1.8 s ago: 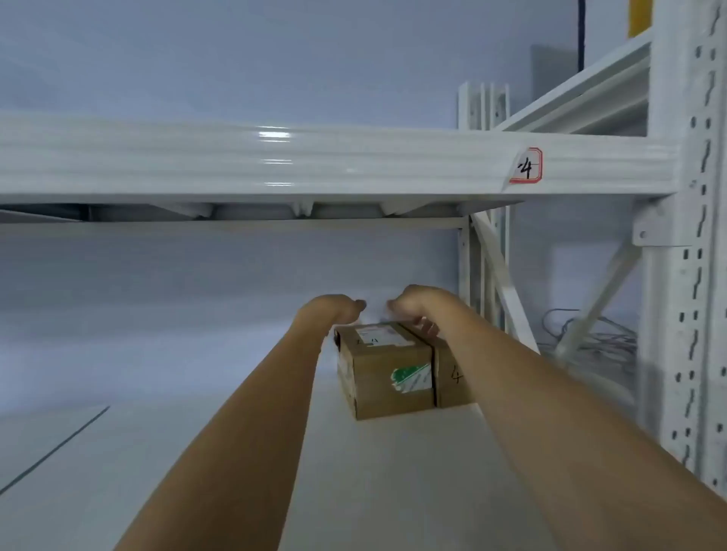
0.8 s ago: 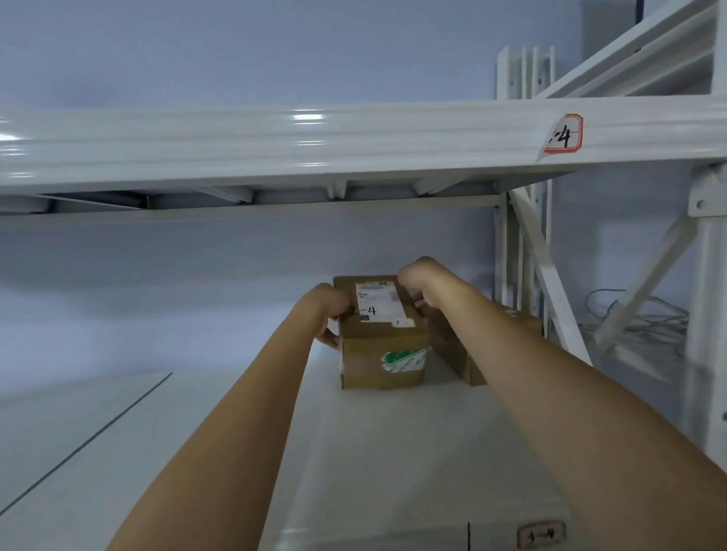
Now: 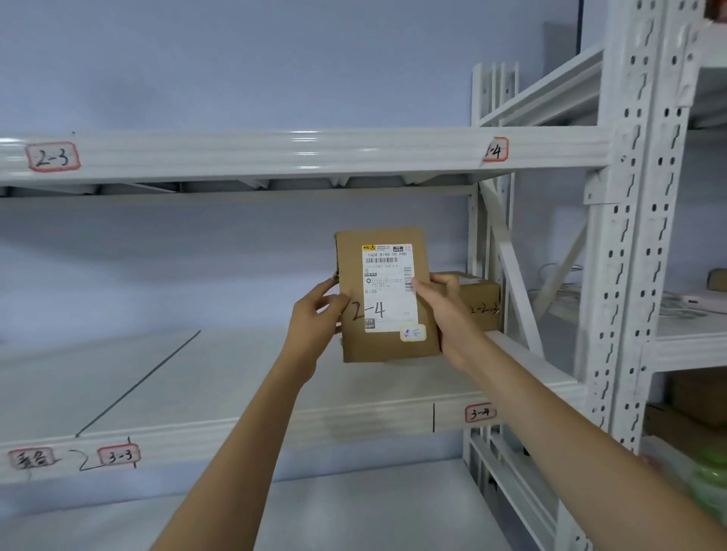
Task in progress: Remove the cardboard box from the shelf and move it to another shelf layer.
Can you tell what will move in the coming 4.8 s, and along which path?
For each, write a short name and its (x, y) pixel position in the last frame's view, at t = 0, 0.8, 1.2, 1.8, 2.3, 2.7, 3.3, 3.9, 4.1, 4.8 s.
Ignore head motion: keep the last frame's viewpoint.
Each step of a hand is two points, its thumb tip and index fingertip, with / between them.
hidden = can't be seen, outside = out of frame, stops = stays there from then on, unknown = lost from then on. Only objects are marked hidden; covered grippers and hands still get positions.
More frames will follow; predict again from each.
cardboard box with green tape marked 2-4: (386, 294) (372, 330) (366, 344) (306, 357) outside outside outside outside outside outside
left hand: (345, 289)/(341, 273) (315, 329)/(307, 300) (309, 345)/(327, 345) (237, 372)/(266, 376) outside outside outside outside outside outside
right hand: (410, 281)/(419, 280) (410, 324)/(416, 289) (400, 342)/(384, 343) (343, 355)/(330, 349) (20, 421)/(8, 405) outside outside outside outside outside

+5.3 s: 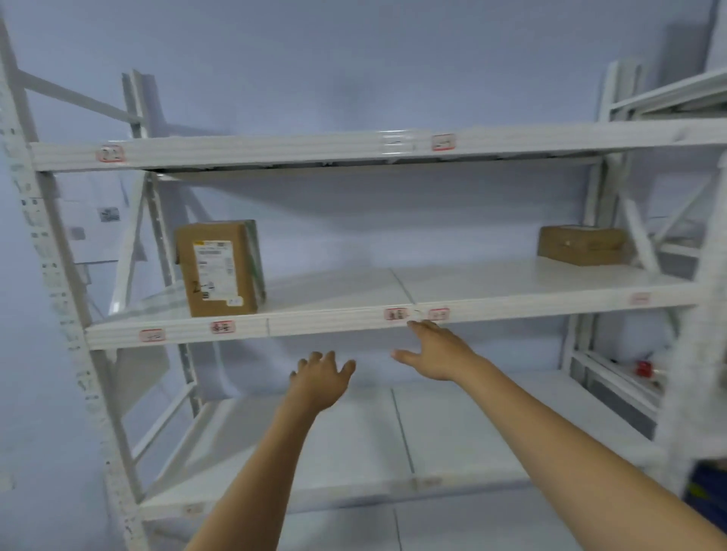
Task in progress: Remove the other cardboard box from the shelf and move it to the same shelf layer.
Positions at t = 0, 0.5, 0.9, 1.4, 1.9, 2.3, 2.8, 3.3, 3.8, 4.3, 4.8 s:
cardboard box marked 4-2-2-3: (582, 245) (582, 245) (582, 245) (582, 245) (582, 245) (568, 253) (549, 222) (554, 239) (610, 254) (627, 289) (576, 301)
left hand: (348, 361)/(328, 357) (538, 317)/(508, 311) (572, 262)/(546, 267) (572, 230)/(551, 236) (568, 225)/(553, 231) (564, 230)/(548, 243) (542, 205)/(550, 210) (548, 226)/(539, 219) (610, 242)/(596, 230) (636, 274)/(624, 260) (585, 290)/(572, 276)
right hand: (390, 350)/(410, 316) (569, 327)/(591, 304) (606, 270)/(624, 263) (596, 224)/(609, 219) (581, 212)/(587, 217) (584, 214)/(584, 220) (583, 192)/(579, 203) (601, 213)/(582, 223) (669, 234)/(645, 247) (698, 267)/(668, 279) (641, 278)/(615, 292)

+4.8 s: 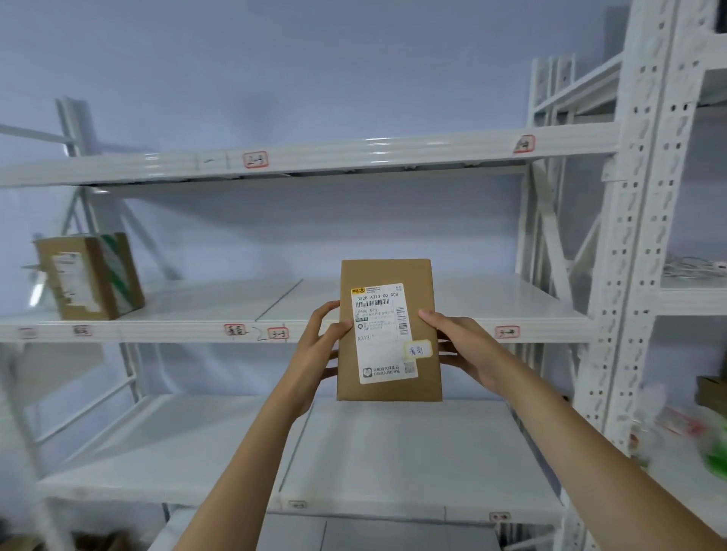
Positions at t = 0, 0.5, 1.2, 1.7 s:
cardboard box marked 4-2-2-3: (389, 331) (230, 342) (213, 276) (225, 272)
left hand: (347, 321)/(347, 304) (182, 334)/(194, 316) (180, 269)/(183, 251) (203, 270)/(202, 250)
right hand: (419, 311)/(407, 324) (256, 323)/(254, 334) (236, 270)/(239, 266) (232, 262)/(246, 256)

